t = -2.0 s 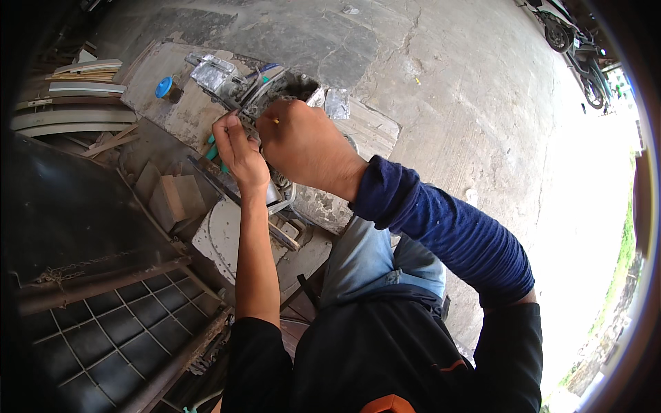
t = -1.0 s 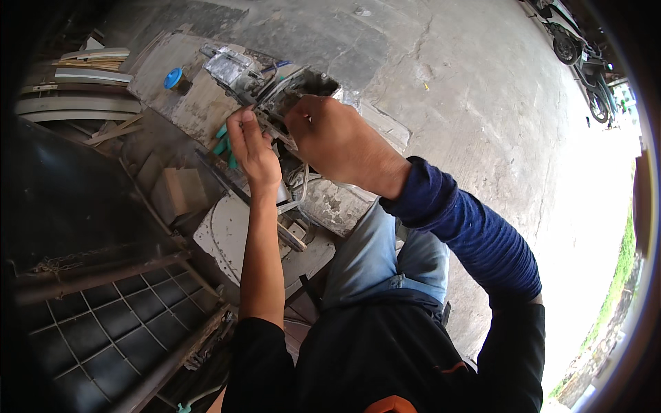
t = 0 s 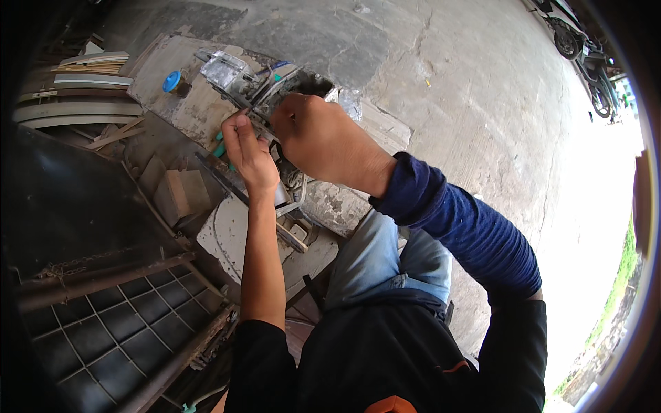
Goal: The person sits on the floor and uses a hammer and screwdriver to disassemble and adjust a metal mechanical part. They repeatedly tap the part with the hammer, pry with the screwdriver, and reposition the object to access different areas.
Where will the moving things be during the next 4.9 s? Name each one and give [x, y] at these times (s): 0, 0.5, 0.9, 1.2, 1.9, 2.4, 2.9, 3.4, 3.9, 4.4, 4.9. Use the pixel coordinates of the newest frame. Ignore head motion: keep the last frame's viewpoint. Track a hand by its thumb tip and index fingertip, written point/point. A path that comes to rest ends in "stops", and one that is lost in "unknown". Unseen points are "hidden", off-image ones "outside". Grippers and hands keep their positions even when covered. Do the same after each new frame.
gray metal bag-closing sewing machine: [266, 95] [268, 93] [267, 95] [270, 94] [305, 130] [341, 156] [378, 162] [364, 167] [365, 172] [393, 168] [404, 182]
red and yellow screwdriver: [292, 116] [286, 126] [302, 122] [301, 126] [401, 125] [427, 179] [432, 204] [435, 203] [442, 198] [453, 202] [453, 205]
left hand: [235, 117]/[248, 113] [233, 114]/[246, 111] [240, 120]/[253, 114] [240, 120]/[252, 115] [281, 164]/[288, 149] [273, 109]/[243, 77] [348, 138]/[292, 79] [353, 146]/[270, 88] [337, 156]/[277, 99] [331, 150]/[328, 117] [350, 136]/[353, 96]
right hand: [281, 125]/[284, 127] [277, 131]/[281, 125] [288, 125]/[289, 122] [287, 127]/[293, 122] [370, 124]/[384, 124] [400, 184]/[409, 169] [413, 218]/[419, 197] [415, 217]/[420, 196] [427, 213]/[429, 194] [444, 212]/[441, 192] [441, 211]/[440, 195]

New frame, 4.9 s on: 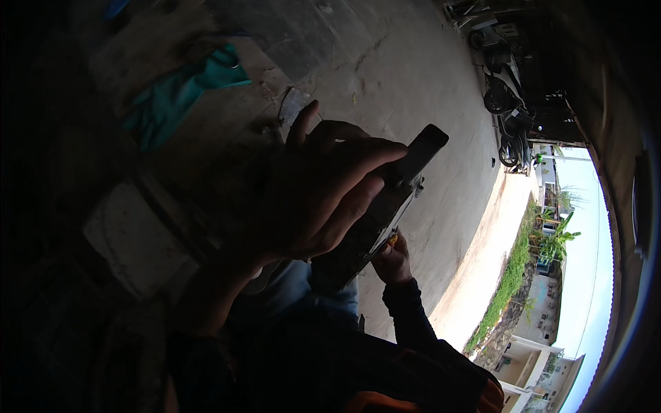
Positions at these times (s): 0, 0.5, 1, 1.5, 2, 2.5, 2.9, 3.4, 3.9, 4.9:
gray metal bag-closing sewing machine: [372, 222] [311, 208] [283, 201] [287, 198] [282, 199] [250, 216] [252, 220] [260, 224] stops
red and yellow screwdriver: [393, 240] [378, 234] [320, 181] [309, 183] [297, 184] [305, 187] [312, 189] [313, 195] [325, 174] [326, 189]
left hand: [370, 183]/[395, 142] [260, 85]/[281, 117] [239, 94]/[280, 128] [243, 98]/[281, 135] [231, 96]/[276, 133] [227, 95]/[245, 111] [270, 137]/[268, 147] [273, 146]/[274, 151] [272, 144]/[270, 152] [267, 143]/[261, 155]
right hand: [382, 244]/[378, 227] [366, 251]/[363, 225] [323, 187]/[320, 175] [304, 186]/[300, 182] [305, 191]/[298, 182] [297, 187]/[290, 195] [303, 173]/[304, 189] [305, 179]/[304, 189] [328, 182]/[324, 168] [325, 197]/[329, 188]

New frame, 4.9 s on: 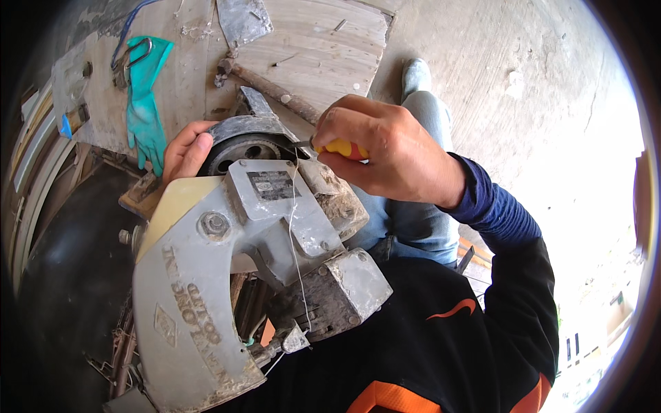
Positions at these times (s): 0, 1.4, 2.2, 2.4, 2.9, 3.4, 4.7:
red and yellow screwdriver: [328, 147] [320, 108] [322, 127] [320, 124] [313, 114] [310, 111] [304, 100]
wooden-handled hammer: [272, 90] [272, 90] [231, 77] [228, 78] [376, 30] [403, 78] [421, 96]
left hand: [202, 135]/[227, 128] [308, 138]/[317, 107] [305, 152]/[311, 122] [306, 153]/[312, 122] [299, 146]/[308, 114] [295, 143]/[304, 113] [293, 136]/[309, 99]
right hand: [332, 159]/[329, 147] [309, 126]/[313, 89] [270, 84]/[270, 75] [273, 83]/[274, 70] [385, 57]/[368, 23] [440, 119]/[430, 72] [429, 122]/[417, 87]

